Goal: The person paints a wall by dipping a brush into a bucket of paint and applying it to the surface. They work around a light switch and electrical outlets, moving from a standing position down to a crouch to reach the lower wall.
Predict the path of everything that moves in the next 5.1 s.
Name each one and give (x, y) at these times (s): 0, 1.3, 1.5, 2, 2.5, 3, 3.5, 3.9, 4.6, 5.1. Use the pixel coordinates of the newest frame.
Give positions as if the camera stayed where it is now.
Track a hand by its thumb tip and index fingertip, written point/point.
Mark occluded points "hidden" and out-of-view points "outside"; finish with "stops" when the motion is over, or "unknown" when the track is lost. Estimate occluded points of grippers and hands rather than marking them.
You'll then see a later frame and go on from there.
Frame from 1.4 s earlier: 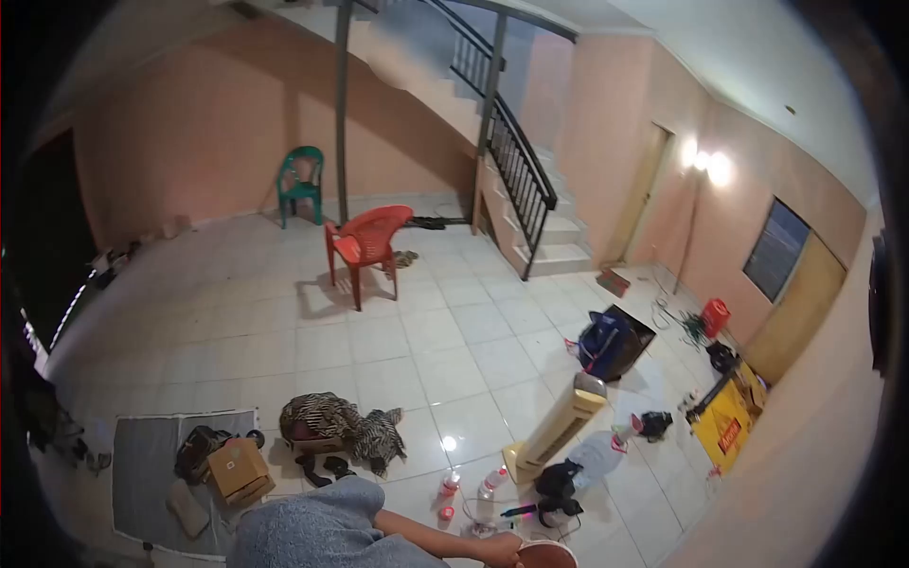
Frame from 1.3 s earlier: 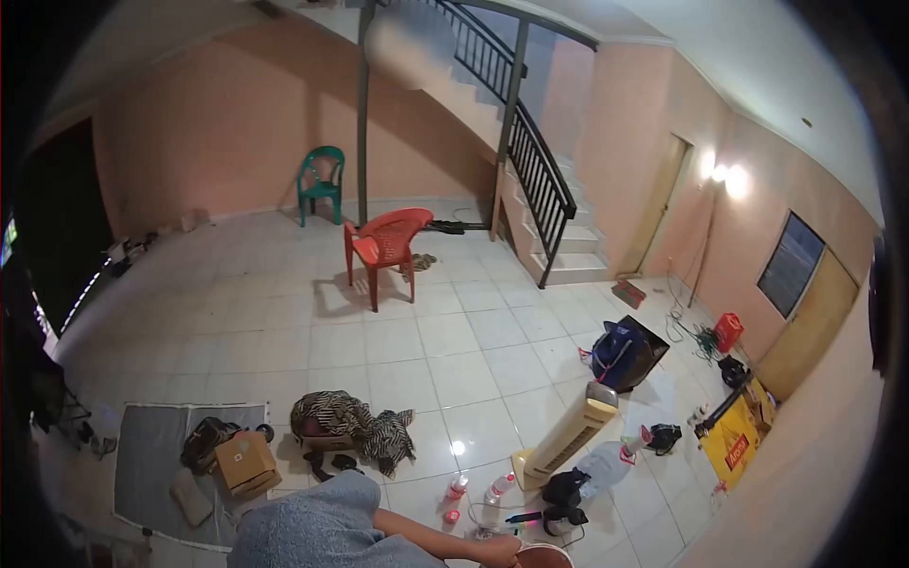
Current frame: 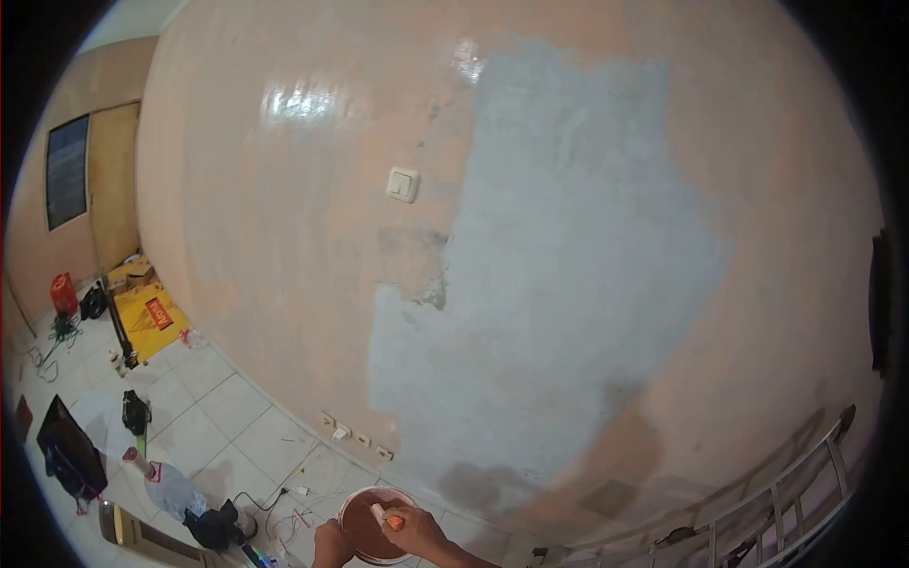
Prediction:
white bucket of peach paint: (375, 525) (429, 450) (420, 444) (408, 436) (407, 427) (400, 425) (413, 418) (414, 403) (387, 418) (378, 424)
wide paintbrush with orange-tipped handle: (386, 518) (478, 452) (450, 434) (401, 441) (404, 429) (429, 423) (457, 407) (462, 337) (434, 299) (444, 224)
left hand: (350, 531)/(340, 534) (400, 450)/(394, 453) (391, 440)/(383, 442) (378, 432)/(372, 431) (378, 420)/(373, 417) (374, 417)/(369, 420) (383, 407)/(378, 414) (381, 394)/(377, 401) (357, 413)/(352, 417) (350, 421)/(345, 425)
right hand: (383, 523)/(384, 516) (501, 455)/(498, 453) (461, 435)/(462, 431) (405, 444)/(404, 440) (404, 432)/(404, 428) (448, 423)/(448, 423) (478, 423)/(475, 417) (481, 349)/(483, 344) (439, 308)/(439, 303) (448, 234)/(445, 229)

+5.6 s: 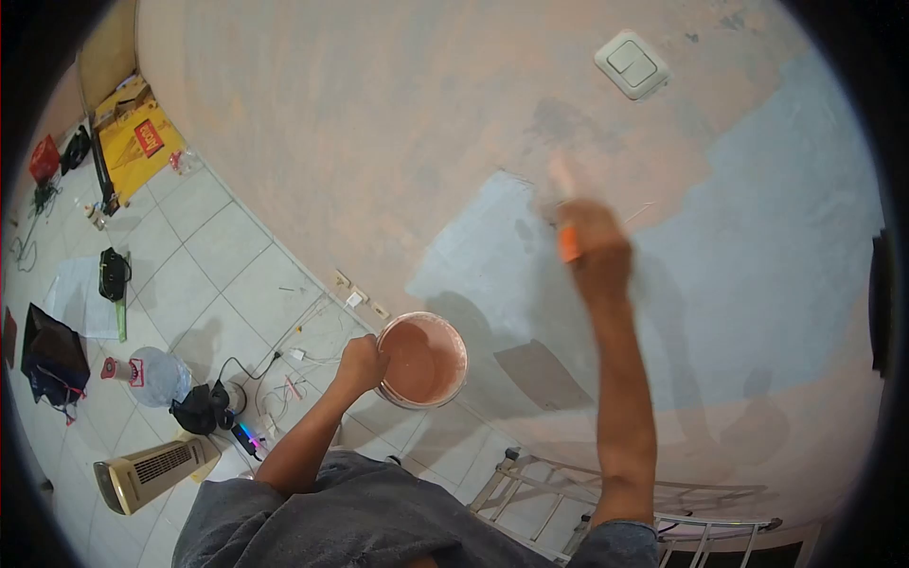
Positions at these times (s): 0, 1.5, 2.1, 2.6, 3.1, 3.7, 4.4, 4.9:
white bucket of peach paint: (420, 361) (396, 360) (387, 366) (370, 365) (361, 373) (366, 376) (343, 369) (334, 375)
wide paintbrush with orange-tipped handle: (567, 203) (582, 189) (624, 281) (503, 183) (544, 153) (440, 218) (438, 180) (478, 51)
left hand: (382, 354)/(372, 355) (358, 356)/(350, 356) (346, 362)/(338, 362) (330, 365)/(323, 366) (324, 370)/(315, 369) (328, 378)/(320, 378) (310, 377)/(303, 378) (300, 383)/(294, 384)
right hand: (573, 225)/(569, 214) (565, 199)/(569, 183) (620, 299)/(624, 291) (489, 205)/(492, 187) (544, 172)/(540, 157) (434, 235)/(436, 234) (420, 206)/(423, 203) (471, 65)/(467, 58)

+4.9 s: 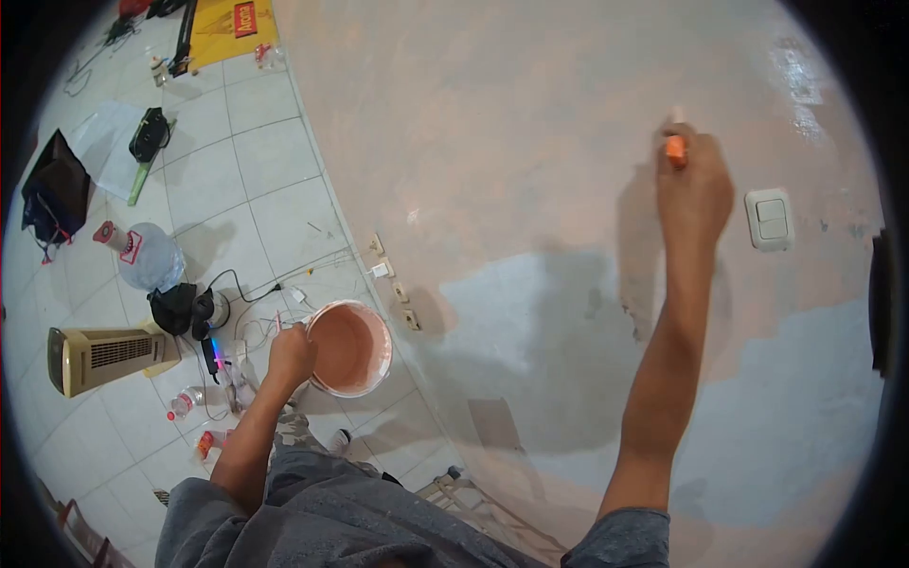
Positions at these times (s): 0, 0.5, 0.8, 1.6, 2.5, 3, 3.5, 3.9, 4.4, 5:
white bucket of peach paint: (347, 348) (336, 353) (335, 350) (368, 358) (367, 355) (370, 360) (364, 356) (372, 359) (365, 349) (353, 360)
wide paintbrush with orange-tipped handle: (676, 136) (472, 195) (641, 138) (670, 247) (585, 258) (617, 243) (727, 306) (545, 312) (847, 360) (652, 335)
left hand: (308, 343)/(301, 339) (297, 349)/(290, 347) (298, 344)/(292, 342) (332, 341)/(324, 333) (330, 341)/(322, 336) (334, 345)/(327, 340) (329, 340)/(322, 336) (338, 343)/(329, 336) (335, 328)/(329, 317) (325, 332)/(319, 323)
right hand: (663, 144)/(663, 134) (472, 208)/(472, 206) (629, 159)/(629, 152) (646, 267)/(651, 276) (572, 288)/(570, 284) (581, 267)/(587, 264) (715, 320)/(727, 299) (528, 337)/(529, 336) (834, 382)/(845, 363) (645, 355)/(649, 349)

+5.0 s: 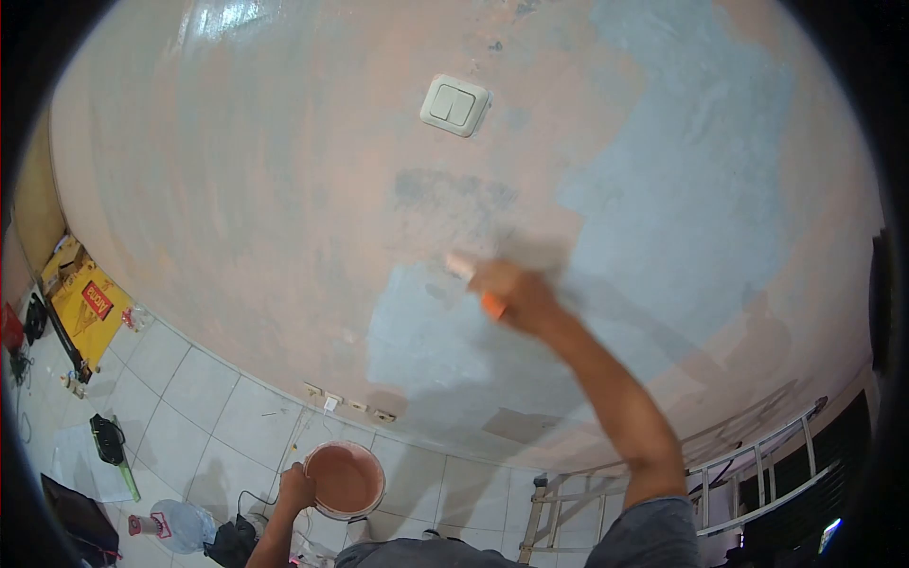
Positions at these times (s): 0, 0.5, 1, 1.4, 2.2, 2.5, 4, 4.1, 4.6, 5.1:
white bucket of peach paint: (344, 480) (340, 478) (340, 482) (345, 473) (361, 447) (356, 446) (364, 460) (364, 459) (402, 433) (461, 448)
wide paintbrush with orange-tipped handle: (474, 280) (549, 113) (519, 175) outside (587, 106) outside (519, 274) (545, 300) (546, 395) (468, 440)
left hand: (308, 478)/(302, 475) (308, 475)/(301, 474) (309, 480)/(302, 478) (315, 480)/(304, 479) (337, 461)/(326, 457) (333, 463)/(321, 461) (334, 459)/(325, 457) (335, 457)/(325, 454) (368, 434)/(355, 437) (430, 452)/(418, 449)
right hand: (486, 298)/(483, 291) (552, 150)/(545, 138) (537, 194)/(528, 187) outside (607, 132)/(596, 122) outside (536, 304)/(528, 297) (544, 327)/(542, 319) (574, 411)/(565, 406) (469, 446)/(464, 442)

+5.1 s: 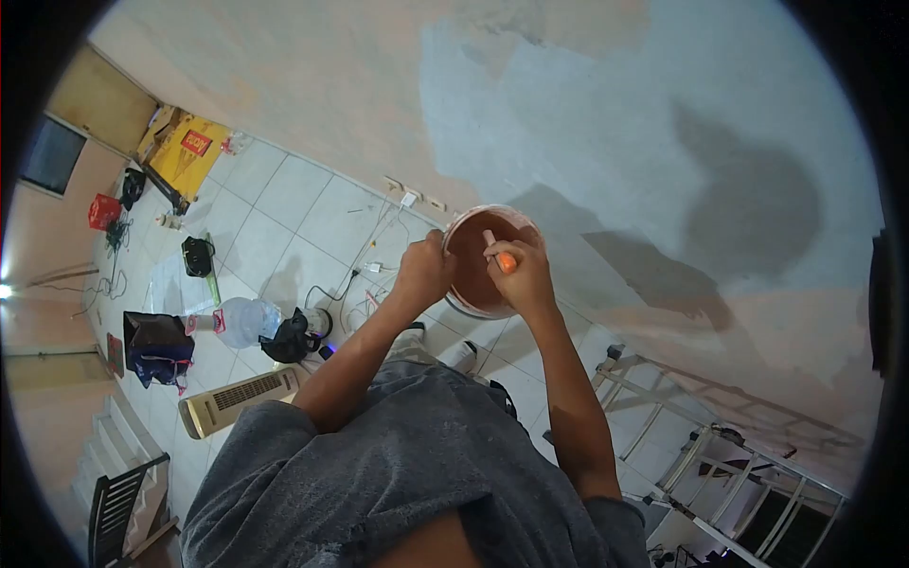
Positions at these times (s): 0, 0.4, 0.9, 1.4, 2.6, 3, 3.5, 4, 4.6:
white bucket of peach paint: (490, 261) (506, 279) (489, 247) (479, 235) (445, 205) (460, 191) (462, 184) (459, 203) (455, 194)
wide paintbrush with orange-tipped handle: (497, 251) (496, 268) (549, 259) hidden hidden hidden hidden hidden hidden
left hand: (447, 254)/(437, 248) (461, 269)/(452, 264) (447, 228)/(437, 228) (444, 219)/(429, 213) (414, 186)/(400, 190) (419, 199)/(405, 189) (428, 216)/(416, 191) (423, 193)/(408, 195) (417, 214)/(409, 193)
right hand: (496, 261)/(492, 253) (499, 278)/(497, 278) (577, 278)/(577, 271) unknown

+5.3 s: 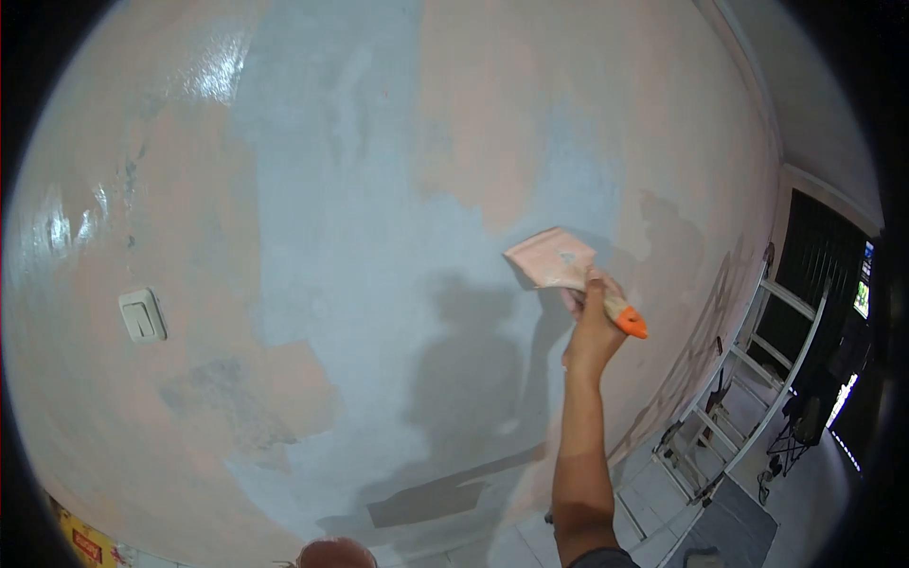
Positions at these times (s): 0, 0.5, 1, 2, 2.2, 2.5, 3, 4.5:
white bucket of peach paint: (337, 555) (325, 559) (313, 563) outside outside outside stops
wide paintbrush with orange-tipped handle: (568, 270) (457, 153) (288, 32) (355, 219) (366, 194) outside (435, 223) (498, 327)

